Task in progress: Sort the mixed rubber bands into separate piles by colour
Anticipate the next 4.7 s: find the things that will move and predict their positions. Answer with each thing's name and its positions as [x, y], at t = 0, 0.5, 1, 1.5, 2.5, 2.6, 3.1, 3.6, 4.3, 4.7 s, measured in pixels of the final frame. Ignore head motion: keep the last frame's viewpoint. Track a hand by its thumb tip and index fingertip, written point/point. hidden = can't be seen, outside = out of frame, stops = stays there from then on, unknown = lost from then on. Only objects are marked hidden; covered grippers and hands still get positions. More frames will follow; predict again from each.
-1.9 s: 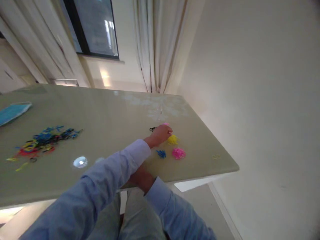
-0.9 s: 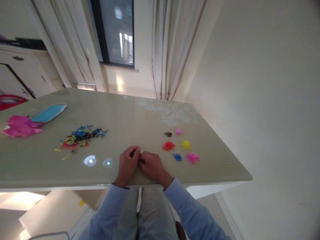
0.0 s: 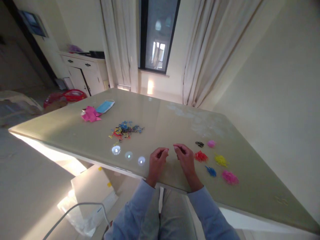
yellow rubber band: hidden hidden hidden [122, 122] [156, 123] [162, 126] [186, 138] [225, 156] hidden hidden
left hand: [168, 150]/[169, 151] [157, 146]/[157, 147] [150, 144]/[154, 144] [152, 145]/[154, 146] [154, 145]/[155, 144] [154, 145]/[155, 144] [152, 146]/[154, 145] stops
right hand: [175, 146]/[172, 145] [128, 134]/[124, 131] [121, 128]/[119, 130] [122, 123]/[121, 124] [158, 125]/[158, 128] [164, 128]/[164, 131] [190, 140]/[189, 145] [225, 153]/[224, 158] [227, 158]/[224, 159] [211, 157]/[207, 155]

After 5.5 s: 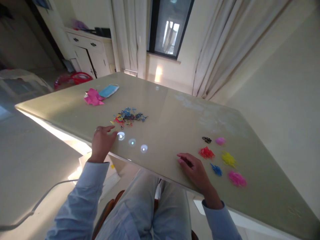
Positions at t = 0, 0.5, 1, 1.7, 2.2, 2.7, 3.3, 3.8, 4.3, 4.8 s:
yellow rubber band: [118, 127] [118, 125] [170, 133] [235, 149] [231, 156] hidden hidden hidden hidden hidden
left hand: [118, 131]/[117, 129] [121, 126]/[121, 129] [172, 136]/[170, 135] [240, 152]/[234, 149] [230, 155]/[231, 157] [221, 142]/[222, 144] [158, 140]/[159, 141] [151, 137]/[152, 143] [155, 144]/[151, 153] [154, 142]/[152, 151]
right hand: [180, 159]/[177, 156] [180, 160]/[177, 157] [180, 160]/[176, 157] [176, 162]/[173, 160] [174, 159]/[170, 154] [177, 163]/[174, 162] [180, 158]/[178, 157] [148, 126]/[147, 125] [133, 123]/[131, 125] [132, 120]/[131, 122]

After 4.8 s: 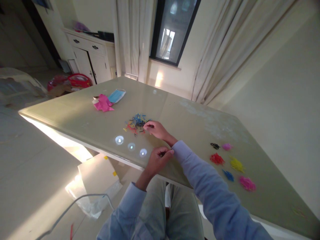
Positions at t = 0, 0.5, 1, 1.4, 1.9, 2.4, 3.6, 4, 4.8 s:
yellow rubber band: [144, 127] [169, 131] [219, 148] [239, 169] [257, 169] hidden hidden hidden hidden
yellow rubber band: [125, 129] [125, 129] [125, 129] [125, 129] hidden hidden hidden [124, 128] [189, 147]
left hand: [174, 150]/[170, 159] [172, 148]/[170, 155] [172, 147]/[169, 154] [171, 148]/[168, 153] [171, 151]/[168, 151] [172, 151]/[169, 152] [141, 130]/[138, 131] [119, 129]/[121, 128] [186, 145]/[181, 148]
right hand: [145, 127]/[144, 129] [171, 134]/[170, 132] [219, 151]/[216, 149] [243, 175]/[238, 172] [260, 170]/[255, 170] [248, 165]/[244, 165] [206, 170]/[200, 169] stops

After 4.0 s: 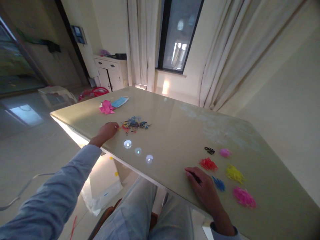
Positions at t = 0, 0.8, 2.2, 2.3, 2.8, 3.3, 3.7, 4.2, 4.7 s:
yellow rubber band: [119, 128] [165, 144] [253, 165] [252, 166] hidden hidden hidden hidden hidden
left hand: [115, 128]/[118, 128] [163, 142]/[160, 146] [256, 172]/[243, 164] [254, 172]/[243, 165] [235, 169]/[238, 172] [231, 167]/[235, 169] [222, 160]/[222, 160] [166, 147]/[165, 147] [158, 146]/[160, 147]
right hand: [188, 172]/[185, 171] [188, 171]/[184, 171] [184, 170]/[182, 170] [184, 171]/[181, 170] [183, 170]/[180, 169] [182, 168]/[180, 169] [182, 177]/[179, 174] [188, 172]/[184, 170] [152, 136]/[150, 135]

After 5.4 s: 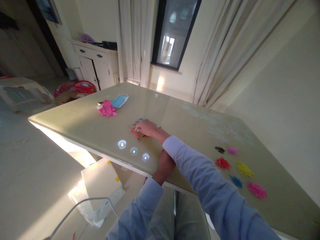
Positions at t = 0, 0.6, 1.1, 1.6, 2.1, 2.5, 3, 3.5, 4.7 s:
yellow rubber band: hidden hidden hidden hidden [147, 124] [179, 127] [246, 156] [262, 178] hidden
right hand: [138, 131]/[136, 133] [140, 126]/[140, 128] [143, 127]/[141, 126] [140, 128]/[139, 132] [149, 124]/[147, 126] [182, 129]/[181, 130] [249, 161]/[240, 160] [270, 179]/[260, 180] [201, 169]/[196, 166]

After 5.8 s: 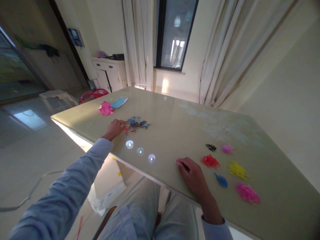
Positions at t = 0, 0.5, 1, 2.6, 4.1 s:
yellow rubber band: hidden [127, 122] [150, 131] hidden hidden
left hand: [125, 125]/[126, 124] [128, 123]/[128, 124] [148, 133]/[147, 131] [238, 162]/[244, 166] [160, 148]/[165, 148]
right hand: [179, 162]/[175, 163] [179, 162]/[176, 163] [179, 162]/[176, 163] [178, 162]/[173, 158] [148, 124]/[145, 122]

